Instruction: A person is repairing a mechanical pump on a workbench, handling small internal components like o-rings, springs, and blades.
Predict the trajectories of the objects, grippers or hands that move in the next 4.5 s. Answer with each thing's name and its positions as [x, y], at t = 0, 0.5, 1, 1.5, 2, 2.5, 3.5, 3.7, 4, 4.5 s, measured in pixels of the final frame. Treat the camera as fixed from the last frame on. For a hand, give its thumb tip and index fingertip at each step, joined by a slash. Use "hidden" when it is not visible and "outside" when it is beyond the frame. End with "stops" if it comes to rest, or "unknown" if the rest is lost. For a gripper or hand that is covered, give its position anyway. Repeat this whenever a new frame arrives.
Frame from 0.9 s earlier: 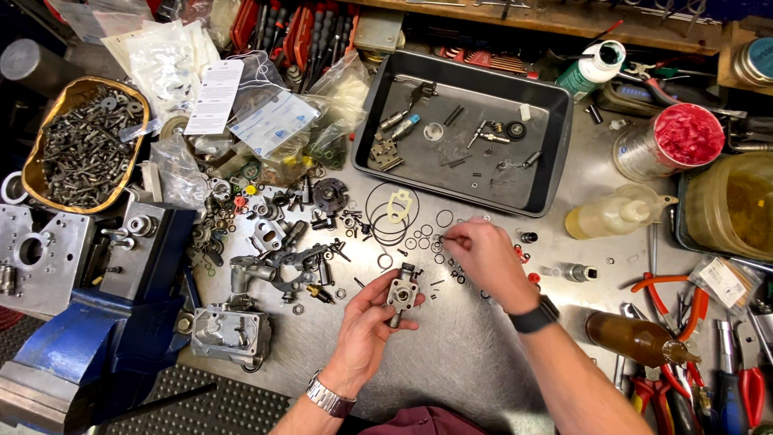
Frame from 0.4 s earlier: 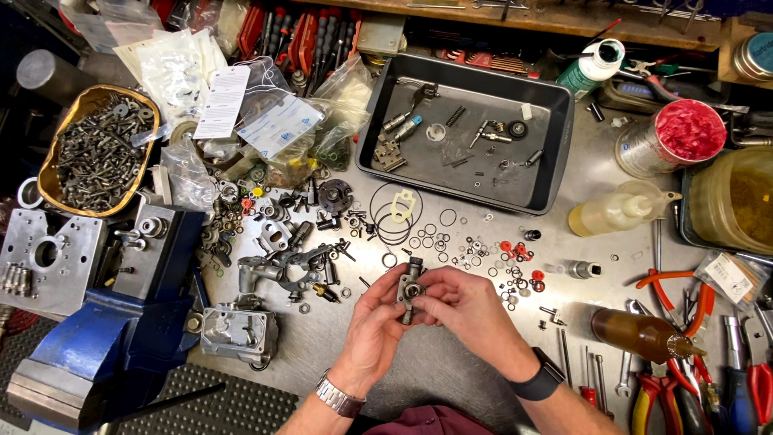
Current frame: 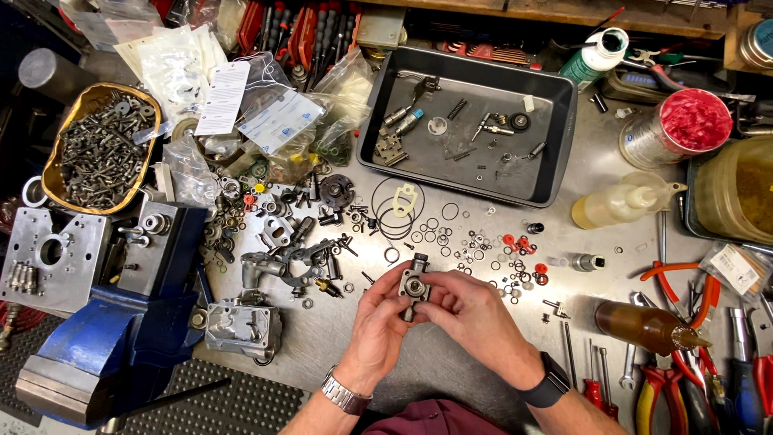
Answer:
small metal pump valve body: [413, 286] [416, 289] [421, 294] [421, 300] [422, 301] [424, 298] [431, 301] [439, 300] [442, 302] [444, 308]
small black o-ring: [414, 286] [416, 289] [420, 295] [420, 301] [420, 305] [422, 301] [428, 305] [436, 311] hidden hidden
left hand: [407, 300]/[411, 265] [412, 302]/[414, 266] [410, 301]/[416, 289] [406, 298]/[412, 296] [408, 302]/[412, 290] [411, 297]/[418, 285] [414, 299]/[426, 276] [422, 310]/[435, 282] [429, 301]/[448, 286] [434, 322]/[453, 298]
right hand: [420, 309]/[417, 285] [431, 301]/[425, 289] [429, 305]/[428, 292] [427, 310]/[424, 294] [428, 314]/[426, 297] [429, 314]/[423, 297] [445, 313]/[449, 297] [455, 302]/[456, 273] [450, 299]/[457, 287] [465, 317]/[461, 303]

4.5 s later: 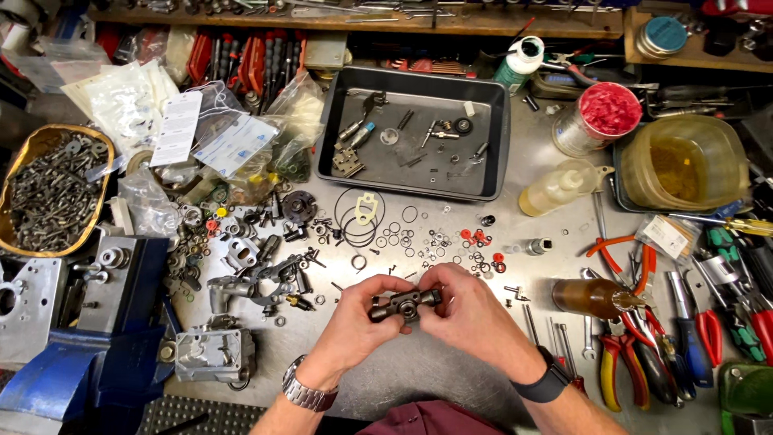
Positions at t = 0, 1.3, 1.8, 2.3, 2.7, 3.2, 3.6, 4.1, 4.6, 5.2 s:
small metal pump valve body: [406, 304] [538, 300] [551, 267] stops
short shiny metal sleeve fitting: [537, 245] [537, 245] [537, 245] [516, 251] [302, 363] [276, 348] [259, 339] stops
gray rectangular pump cover: [214, 354] [214, 354] [214, 354] [214, 354] [214, 354] [212, 354] [203, 354] [190, 354] stops
metal pump housing with oval slot: [242, 253] [242, 253] [242, 253] [242, 253] [242, 253] [242, 253] [242, 253] [242, 248] [320, 299] [403, 309]
left hand: [399, 319]/[414, 294] [407, 378]/[412, 373] unknown
right hand: [425, 310]/[421, 297] [528, 307]/[555, 295] [537, 280]/[563, 276] [504, 259]/[518, 259] [304, 368]/[308, 355] [275, 356]/[279, 345] [278, 355]/[276, 331] [358, 343]/[353, 328] [361, 321]/[357, 269] [437, 332]/[432, 287]

